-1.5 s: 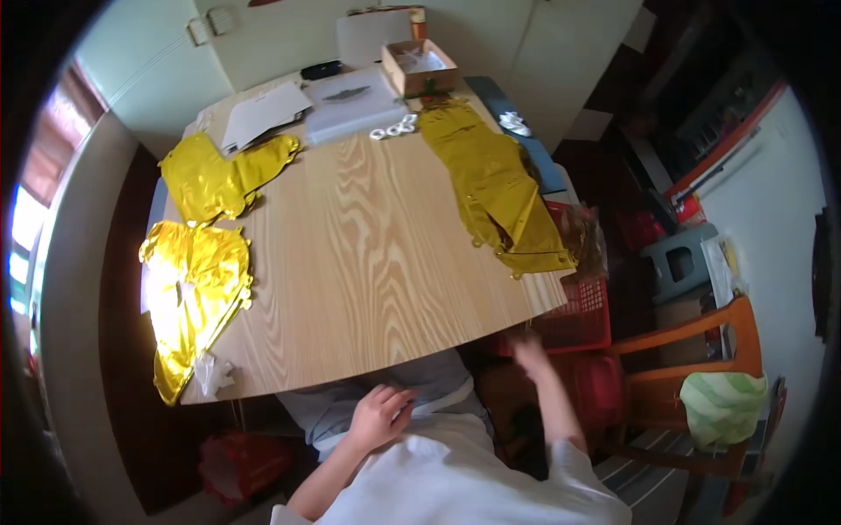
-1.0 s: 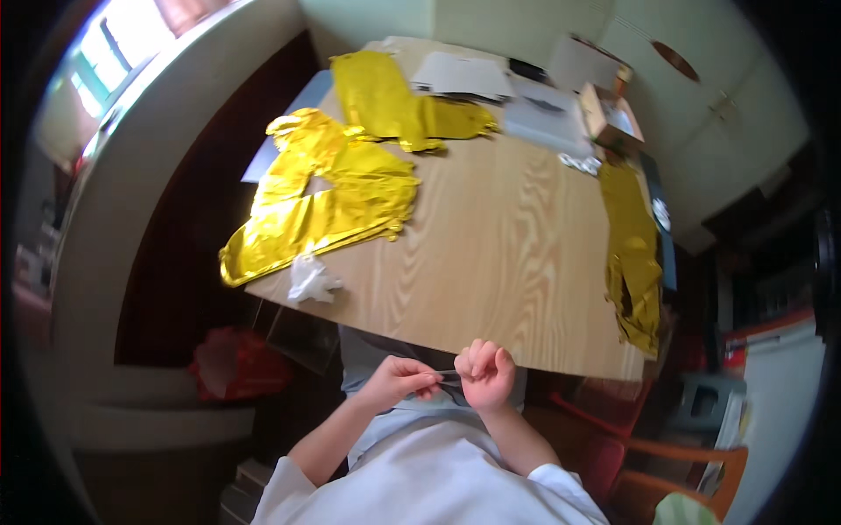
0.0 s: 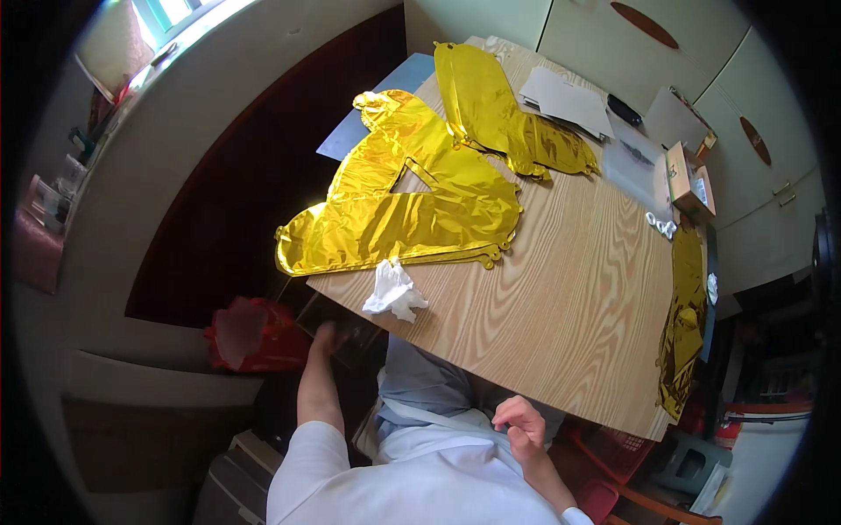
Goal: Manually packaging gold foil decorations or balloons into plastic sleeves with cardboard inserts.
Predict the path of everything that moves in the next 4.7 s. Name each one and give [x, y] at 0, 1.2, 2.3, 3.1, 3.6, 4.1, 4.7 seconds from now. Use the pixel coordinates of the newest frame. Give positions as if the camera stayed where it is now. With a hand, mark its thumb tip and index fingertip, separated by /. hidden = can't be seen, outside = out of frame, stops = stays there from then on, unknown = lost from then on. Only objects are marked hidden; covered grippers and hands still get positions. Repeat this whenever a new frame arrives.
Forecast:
crumpled white tissue: [394, 291] [394, 291] [447, 332] [463, 336] [471, 326] [432, 305] [418, 294]
left hand: [332, 317]/[338, 315] [349, 322]/[351, 319] [431, 340]/[430, 333] [432, 319]/[434, 322] [452, 346]/[456, 321] [414, 317]/[416, 311] [407, 314]/[415, 298]
right hand: [507, 428]/[496, 422] [516, 428]/[508, 424] [451, 360]/[464, 323] [482, 318]/[483, 328] [470, 325]/[477, 308] [437, 313]/[444, 311] [426, 294]/[442, 278]

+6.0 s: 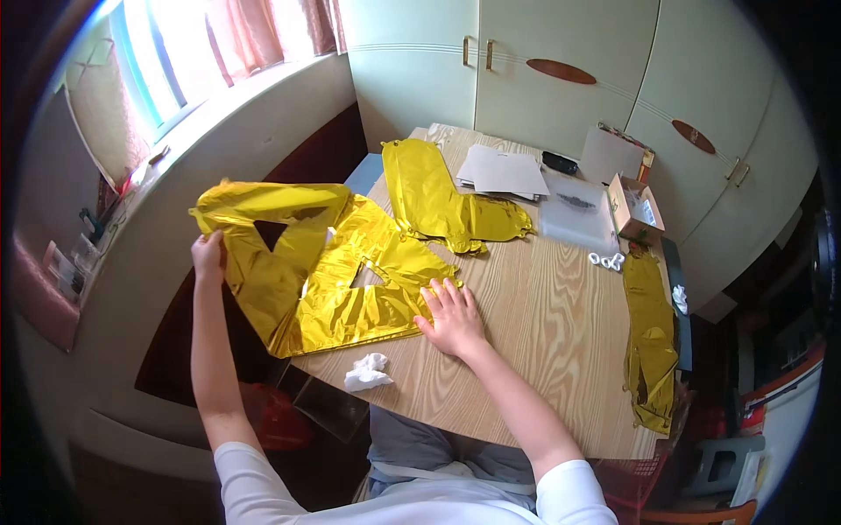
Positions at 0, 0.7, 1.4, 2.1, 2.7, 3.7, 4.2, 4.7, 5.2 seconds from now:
gold foil letter A balloon: [279, 252] [211, 225] [360, 323] [543, 363] [544, 330] [559, 332] [572, 337] stops
left hand: [219, 230]/[219, 233] [156, 179]/[152, 185] [445, 284]/[439, 275] [556, 359]/[566, 333] [539, 327]/[545, 293] [456, 400]/[470, 358] [511, 376]/[528, 341] [617, 395]/[629, 370] [619, 395]/[629, 367]

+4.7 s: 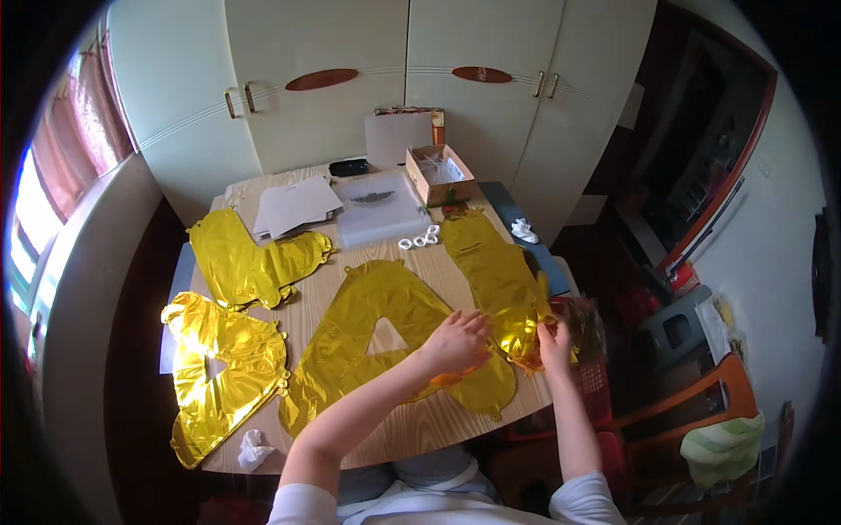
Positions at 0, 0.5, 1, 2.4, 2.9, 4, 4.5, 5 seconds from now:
long gold foil letter balloon: [497, 282] [503, 282] [495, 282] [614, 218] [591, 230] [394, 356] [380, 360] [388, 357]
left hand: [488, 356]/[487, 327] [492, 355]/[489, 323] [485, 336]/[481, 320] [486, 303]/[488, 273] [538, 326]/[543, 314] [375, 363]/[365, 322] unknown
right hand: [539, 324]/[546, 313] [506, 336]/[509, 309] [523, 311]/[519, 308] [649, 185]/[633, 187] [619, 192]/[612, 192] [401, 438]/[394, 399] [400, 326]/[401, 299] [404, 324]/[405, 298]

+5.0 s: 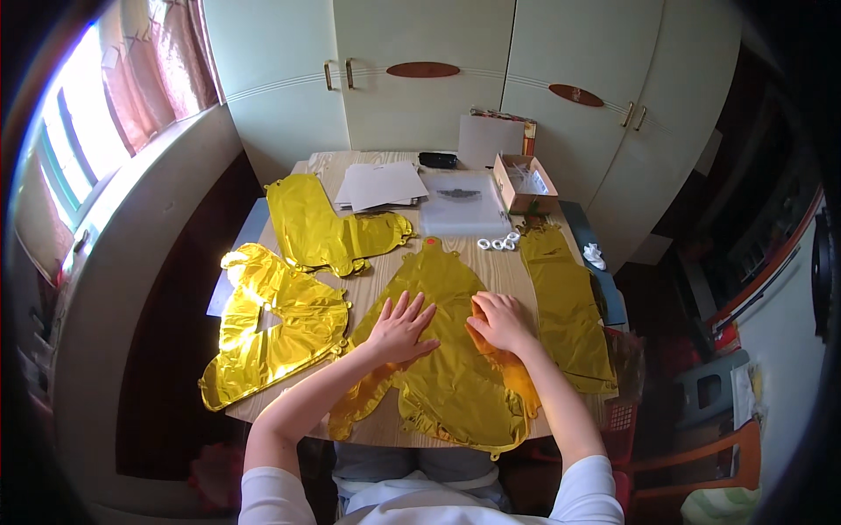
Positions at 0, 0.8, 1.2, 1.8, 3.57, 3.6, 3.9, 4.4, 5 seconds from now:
long gold foil letter balloon: [447, 348] [452, 344] [456, 347] [448, 343] [435, 318] stops
right hand: [469, 321]/[476, 296] [493, 399]/[505, 382] [517, 397]/[528, 375] [484, 338]/[492, 305] [339, 275]/[341, 256] [340, 280]/[341, 259] [343, 269]/[348, 268] [344, 250]/[346, 242] [355, 248]/[346, 243]

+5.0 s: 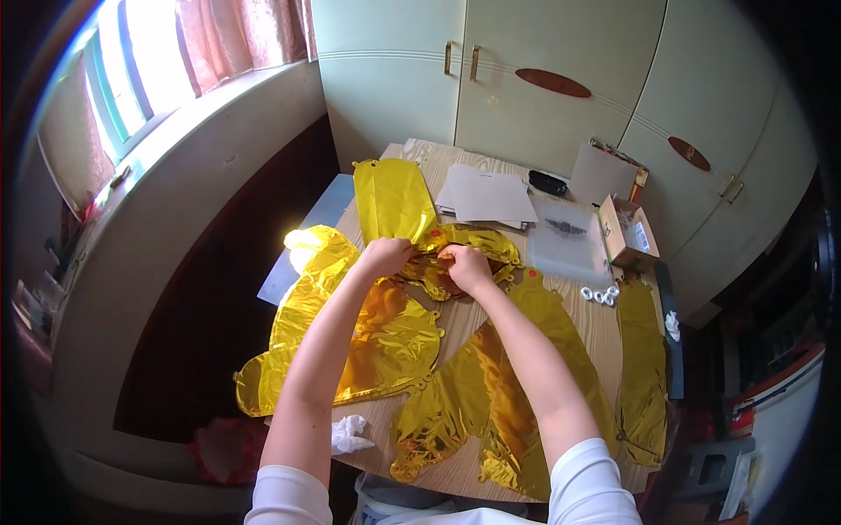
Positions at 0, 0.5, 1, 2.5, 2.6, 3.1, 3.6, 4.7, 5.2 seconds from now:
gold foil letter L balloon: [418, 230] [419, 228] [417, 227] [415, 226] [414, 226] [418, 226] [423, 222] [428, 198] [546, 278]
left hand: [411, 251]/[405, 251] [407, 263]/[407, 253] [404, 264]/[407, 249] [406, 262]/[405, 248] [405, 263]/[404, 249] [409, 263]/[408, 251] [397, 231]/[391, 231] [420, 132]/[408, 129] [525, 192]/[515, 182]
right hand: [450, 261]/[440, 253] [428, 265]/[427, 254] [421, 258]/[422, 258] [424, 248]/[417, 240] [421, 247]/[418, 246] [416, 249]/[421, 246] [440, 275]/[451, 260] [433, 285]/[465, 239] [606, 308]/[610, 294]

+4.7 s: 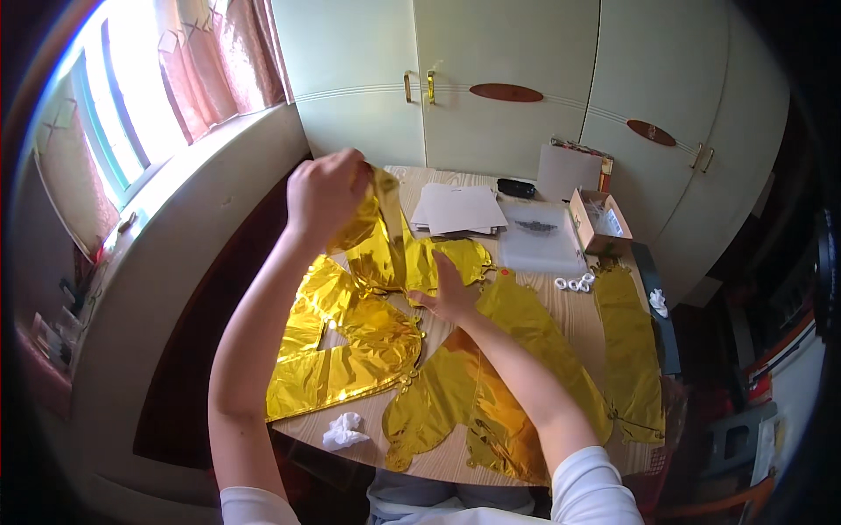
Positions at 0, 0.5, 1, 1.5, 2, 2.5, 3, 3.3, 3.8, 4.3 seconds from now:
gold foil letter L balloon: [371, 217] [468, 256] [531, 400] [522, 407] [522, 404] stops
left hand: [365, 166]/[355, 165] [449, 198]/[440, 192] [492, 447]/[505, 439] [479, 461]/[485, 452] [502, 409]/[499, 374] [500, 407]/[502, 370] [493, 406]/[505, 371] [502, 408]/[504, 371] [504, 410]/[506, 372] unknown
right hand: [408, 295]/[433, 251] [560, 288]/[562, 275] [618, 426]/[621, 422] [598, 453]/[596, 449] [596, 461]/[596, 457] [599, 466]/[600, 453] [553, 364]/[563, 343] [540, 357]/[557, 341] [551, 374]/[549, 365] [543, 386]/[536, 371]

